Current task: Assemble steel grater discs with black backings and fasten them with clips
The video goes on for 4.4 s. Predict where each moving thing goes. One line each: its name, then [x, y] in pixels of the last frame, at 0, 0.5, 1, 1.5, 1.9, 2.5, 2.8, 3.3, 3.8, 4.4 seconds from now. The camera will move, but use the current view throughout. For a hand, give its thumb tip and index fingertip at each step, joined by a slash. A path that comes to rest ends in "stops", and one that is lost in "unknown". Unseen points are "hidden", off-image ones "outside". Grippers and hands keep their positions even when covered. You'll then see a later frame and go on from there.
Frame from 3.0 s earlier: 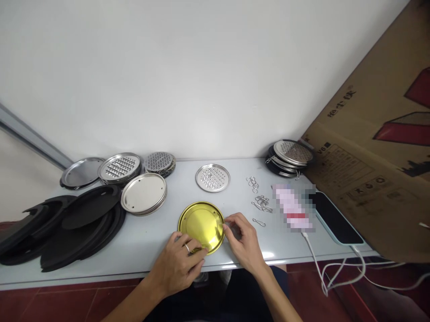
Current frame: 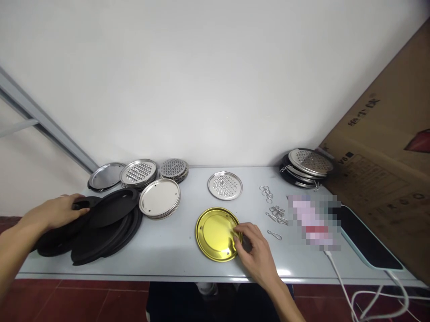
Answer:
gold metal plate: [218, 234] [218, 234] [218, 234] [218, 234] [218, 234] [221, 229] [221, 229] [223, 220] stops
small perforated steel disc: [173, 167] [173, 167] [178, 168] [211, 219] [223, 235] [221, 227] [221, 226] [223, 219] stops
right hand: [236, 237]/[232, 233] [235, 235]/[232, 236] [238, 233]/[234, 234] [239, 230]/[236, 233] [240, 230]/[237, 233] [231, 241]/[233, 228] [227, 246]/[231, 227] [234, 236]/[232, 225] [232, 234]/[234, 220] [230, 236]/[228, 223]

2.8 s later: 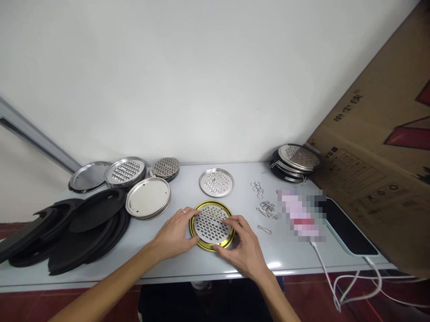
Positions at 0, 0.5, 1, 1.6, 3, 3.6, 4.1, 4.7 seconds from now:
gold metal plate: [212, 226] [213, 218] [214, 217] [212, 218] [208, 224] stops
small perforated steel disc: [212, 224] [213, 217] [215, 216] [212, 217] [209, 224] stops
left hand: [195, 236]/[201, 214] [194, 230]/[200, 215] [196, 230]/[200, 218] [195, 236]/[200, 225] [218, 235]/[224, 223] [217, 236]/[222, 214] stops
right hand: [218, 244]/[221, 224] [224, 233]/[223, 222] [222, 231]/[224, 217] [220, 233]/[218, 221] [228, 233]/[224, 226] [223, 235]/[222, 232] [229, 228]/[226, 226] [231, 227]/[226, 231]

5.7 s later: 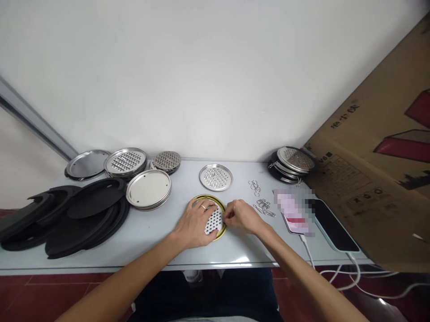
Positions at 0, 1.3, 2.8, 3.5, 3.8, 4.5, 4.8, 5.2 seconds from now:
left hand: [217, 230]/[219, 209] [217, 230]/[220, 208] [217, 230]/[219, 209] [214, 230]/[216, 204] [183, 219]/[189, 213] [188, 239]/[195, 231] [190, 242]/[194, 234] [188, 237]/[195, 231]

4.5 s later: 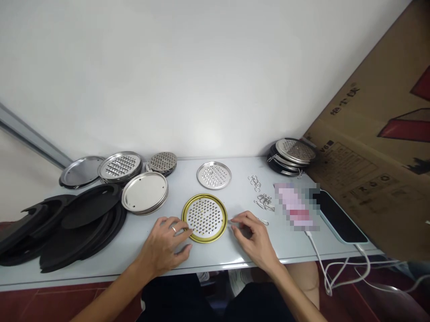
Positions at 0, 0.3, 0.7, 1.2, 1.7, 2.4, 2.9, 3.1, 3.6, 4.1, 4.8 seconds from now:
plain steel plate: [144, 191] [144, 191] [144, 191] [144, 191] [147, 190] [201, 212] [147, 177] [143, 191] stops
perforated steel grater lid: [120, 165] [120, 165] [120, 165] [120, 165] [120, 165] [120, 165] [120, 165] [120, 165] [120, 165] [122, 167] [206, 216]
left hand: [187, 242]/[194, 233] [189, 245]/[193, 236] [187, 240]/[194, 233] [152, 207]/[152, 204] [151, 207]/[152, 208] [181, 209]/[183, 212] [151, 201]/[154, 199] [149, 204]/[151, 205] [133, 176]/[128, 171] [121, 162]/[116, 165] [187, 204]/[187, 211]
right hand: [234, 225]/[229, 223] [233, 225]/[229, 224] [233, 225]/[230, 225] [235, 225]/[231, 225] [235, 224]/[232, 226] [228, 219]/[226, 206] [237, 216]/[234, 205] [237, 217]/[235, 207] [239, 217]/[237, 211] [241, 217]/[239, 209] [226, 219]/[223, 210]

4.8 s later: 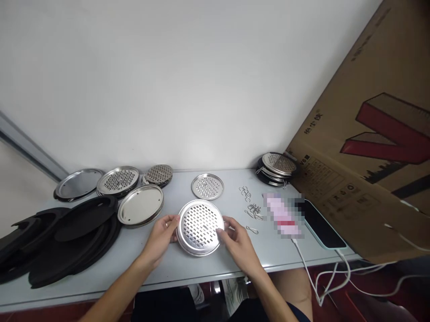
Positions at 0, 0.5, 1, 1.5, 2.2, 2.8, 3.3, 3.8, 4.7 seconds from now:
perforated steel grater lid: [200, 225] [198, 228] [205, 237] [217, 245] [242, 205] [218, 237] [224, 230] [238, 252] [215, 255]
black plastic backing: [86, 219] [86, 219] [86, 219] [86, 219] [86, 219] [80, 220] [87, 214] [174, 241] [210, 255]
left hand: [182, 214]/[182, 221] [184, 222]/[182, 222] [190, 222]/[190, 216] [205, 235]/[209, 228] [201, 238]/[202, 227] [86, 206]/[82, 195] [94, 186]/[88, 193] [157, 217]/[156, 210] [197, 236]/[197, 223]
right hand: [219, 227]/[216, 220] [213, 232]/[214, 223] [220, 233]/[216, 235] [232, 235]/[221, 233] [262, 208]/[261, 211] [232, 243]/[236, 233] [242, 236]/[243, 229] [257, 242]/[254, 229] [222, 258]/[236, 230]

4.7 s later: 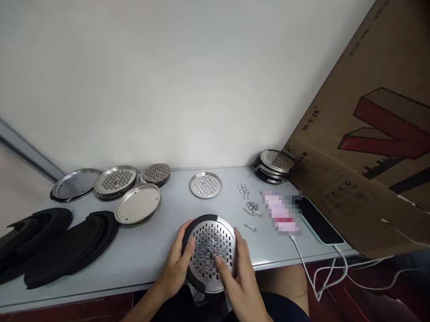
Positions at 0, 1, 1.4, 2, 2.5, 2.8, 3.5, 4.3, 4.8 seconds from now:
black plastic backing: [207, 253] [200, 237] stops
metal snap clip: [250, 227] [250, 227] [250, 227] [249, 231] [261, 228] [262, 226] [238, 242] [233, 242] [240, 243]
small metal ring: hidden hidden hidden hidden hidden [245, 200] [227, 248] [231, 255] [236, 261]
left hand: [193, 235]/[194, 221] [189, 223]/[190, 226] [182, 230]/[181, 218] [230, 232]/[234, 226] [245, 198]/[245, 200] [243, 200]/[244, 204] [225, 243]/[222, 253] [226, 256]/[231, 255] [224, 257]/[232, 256]
right hand: [219, 256]/[233, 228] [219, 244]/[224, 260] [233, 240]/[232, 235] [252, 231]/[252, 235] [262, 230]/[261, 238] [262, 228]/[261, 233] [238, 241]/[236, 246] [233, 240]/[233, 243] [240, 242]/[242, 250]

